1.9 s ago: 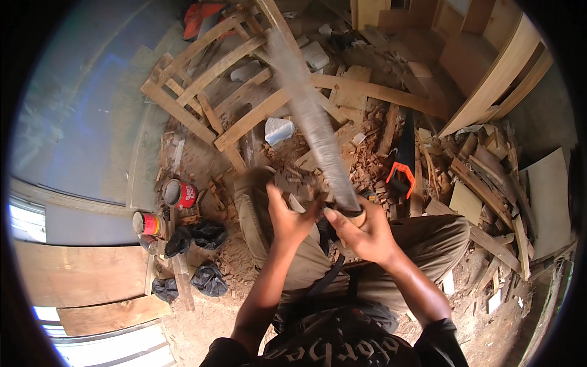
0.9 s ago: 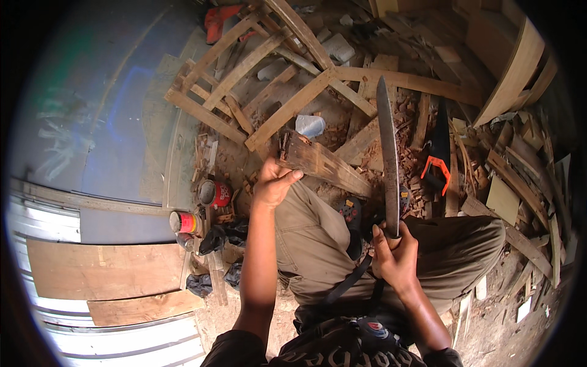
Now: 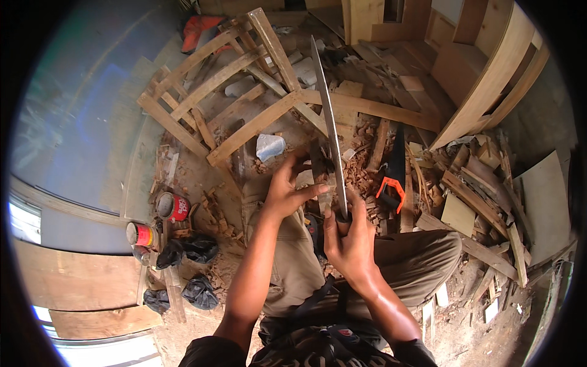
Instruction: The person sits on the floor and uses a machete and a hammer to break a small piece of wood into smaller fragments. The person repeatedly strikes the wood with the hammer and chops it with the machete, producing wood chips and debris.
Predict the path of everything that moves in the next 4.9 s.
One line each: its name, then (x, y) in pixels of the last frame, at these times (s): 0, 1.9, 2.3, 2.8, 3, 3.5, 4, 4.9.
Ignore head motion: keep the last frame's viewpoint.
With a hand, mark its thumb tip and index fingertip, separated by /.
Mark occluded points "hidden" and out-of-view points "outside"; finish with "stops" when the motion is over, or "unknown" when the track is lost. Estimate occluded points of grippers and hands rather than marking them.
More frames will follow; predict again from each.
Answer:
machete with wooden handle: (334, 147) (384, 190) (396, 202) (355, 193) (336, 185) (342, 171) (344, 173) (332, 157)
dark weathered wood plank: (320, 170) (293, 124) (291, 163) (289, 188) stops
left hand: (326, 188)/(311, 146) (302, 109)/(302, 93) (320, 158)/(313, 145) (317, 173)/(309, 162) stops
right hand: (329, 218)/(344, 189) (370, 233)/(380, 222) (381, 240)/(390, 232) (367, 233)/(372, 210) (358, 222)/(354, 200) (372, 189)/(359, 176) (372, 190)/(360, 178) (358, 164)/(356, 161)

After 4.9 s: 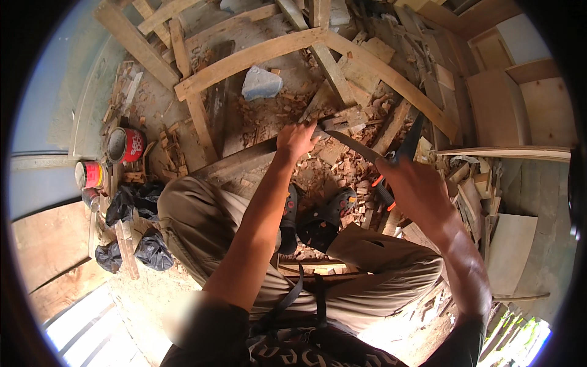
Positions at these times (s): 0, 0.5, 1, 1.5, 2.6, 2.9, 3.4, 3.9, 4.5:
machete with wooden handle: (363, 150) (351, 130) (344, 149) (373, 175) (364, 195) (363, 185) (360, 182) stops
dark weathered wood plank: (271, 147) (277, 141) (316, 157) (303, 168) (300, 170) (297, 173) stops
left hand: (317, 138)/(312, 122) (317, 146)/(308, 128) (330, 157)/(327, 118) (311, 176)/(305, 157) (307, 171)/(301, 153) (306, 171)/(304, 156) stops
right hand: (395, 177)/(392, 170) (378, 153)/(378, 158) (361, 168)/(360, 166) (391, 200)/(385, 186) (373, 230)/(374, 210) (379, 215)/(373, 199) (381, 213)/(373, 197) (381, 207)/(377, 196) (382, 206)/(379, 198)

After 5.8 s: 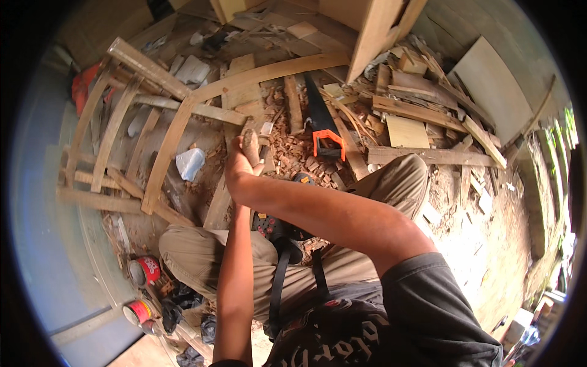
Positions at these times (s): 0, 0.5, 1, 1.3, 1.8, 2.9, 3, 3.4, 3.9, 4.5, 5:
machete with wooden handle: (251, 151) (258, 157) (243, 154) (240, 154) (251, 139) (233, 135) (230, 138) (250, 135) (255, 135) (251, 139) (247, 139)
claw hammer with wooden handle: hidden hidden (327, 168) (321, 167) (322, 162) (319, 161) (319, 158) (306, 162) (298, 121) (284, 101) (292, 106)
left hand: (251, 143)/(249, 143) (260, 165)/(251, 153) (249, 160)/(240, 144) (248, 161)/(242, 148) (263, 140)/(250, 133) (243, 123)/(242, 132) (241, 125)/(240, 133) (258, 125)/(255, 127) (265, 127)/(259, 122) (260, 133)/(256, 130) (254, 128)/(248, 122)
right hand: (253, 181)/(245, 167) (326, 175)/(327, 166) (327, 168)/(337, 167) (327, 168)/(337, 164) (321, 163)/(328, 162) (319, 166)/(325, 165) (318, 163)/(326, 163) (311, 179)/(311, 188) (319, 154)/(327, 155) (311, 156)/(327, 160) (324, 140)/(338, 145)

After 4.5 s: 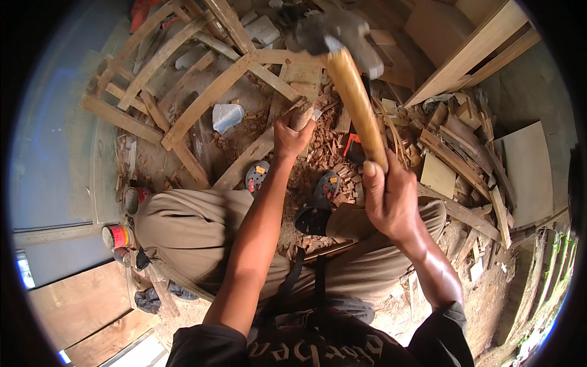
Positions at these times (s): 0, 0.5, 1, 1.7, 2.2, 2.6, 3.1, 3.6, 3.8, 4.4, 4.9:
claw hammer with wooden handle: (356, 103) (359, 109) (367, 108) (334, 136) (414, 77) (379, 121) (362, 97) (343, 123) (434, 100) (418, 97) (373, 123)
right hand: (361, 165)/(371, 174) (377, 154)/(384, 163) (365, 167)/(372, 167) (351, 172)/(364, 177) (385, 155)/(389, 164) (370, 164)/(375, 168) (368, 157)/(375, 164) (361, 165)/(371, 171) (396, 158)/(388, 171) (398, 157)/(385, 178) (384, 159)/(382, 182)

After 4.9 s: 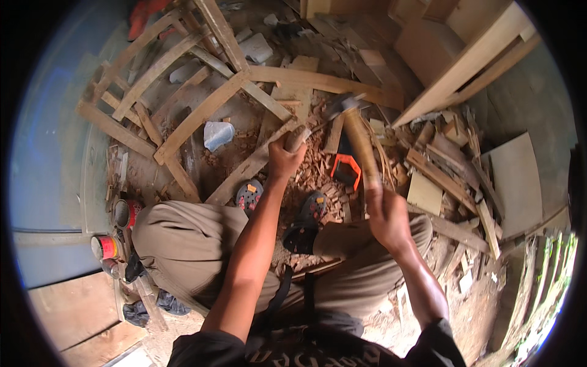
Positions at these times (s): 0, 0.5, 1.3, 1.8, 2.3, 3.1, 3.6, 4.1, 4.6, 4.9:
machete with wooden handle: (296, 141) (296, 142) (291, 140) (295, 136) (274, 159) (285, 146) (294, 136) (290, 133) (292, 133) (295, 133)
claw hammer with wooden handle: (362, 147) (391, 147) (375, 160) (370, 181) (354, 174) (360, 178) stops
left hand: (303, 139)/(300, 136) (305, 143)/(301, 137) (305, 148)/(300, 152) (306, 135)/(302, 140) (261, 132)/(262, 139) (293, 125)/(285, 129) (293, 111)/(286, 116) (309, 126)/(301, 137) (310, 130)/(301, 139) (313, 131)/(303, 140)
right hand: (373, 182)/(370, 203) (366, 192)/(365, 201) (368, 192)/(361, 204) (366, 202)/(358, 215) (360, 202)/(352, 216) (359, 196)/(349, 215) stops

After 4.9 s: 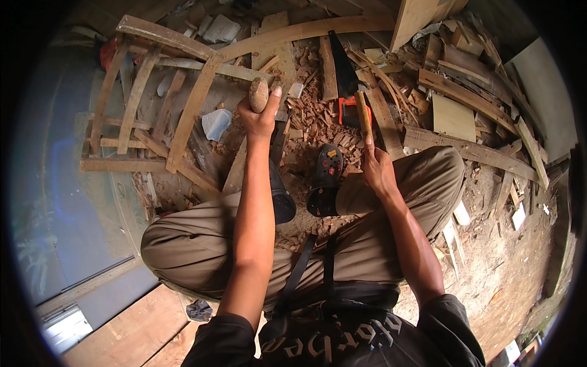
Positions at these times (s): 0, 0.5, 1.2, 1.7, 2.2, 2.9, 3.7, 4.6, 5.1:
machete with wooden handle: (260, 99) (271, 99) (267, 98) (275, 101) (263, 102) stops
claw hammer with wooden handle: (363, 117) (357, 117) (357, 117) (310, 105) (293, 110) (330, 118) (326, 119) stops
left hand: (277, 89)/(273, 102) (288, 91)/(283, 102) (282, 92)/(279, 96) (294, 99)/(288, 106) (278, 97)/(275, 102) stops
right hand: (368, 137)/(363, 163) (362, 141)/(364, 165) (362, 141)/(365, 164) (331, 145)/(347, 158) (321, 150)/(345, 158) (346, 157)/(358, 172) (342, 158)/(355, 174) (340, 160)/(353, 176) (338, 162)/(348, 172)

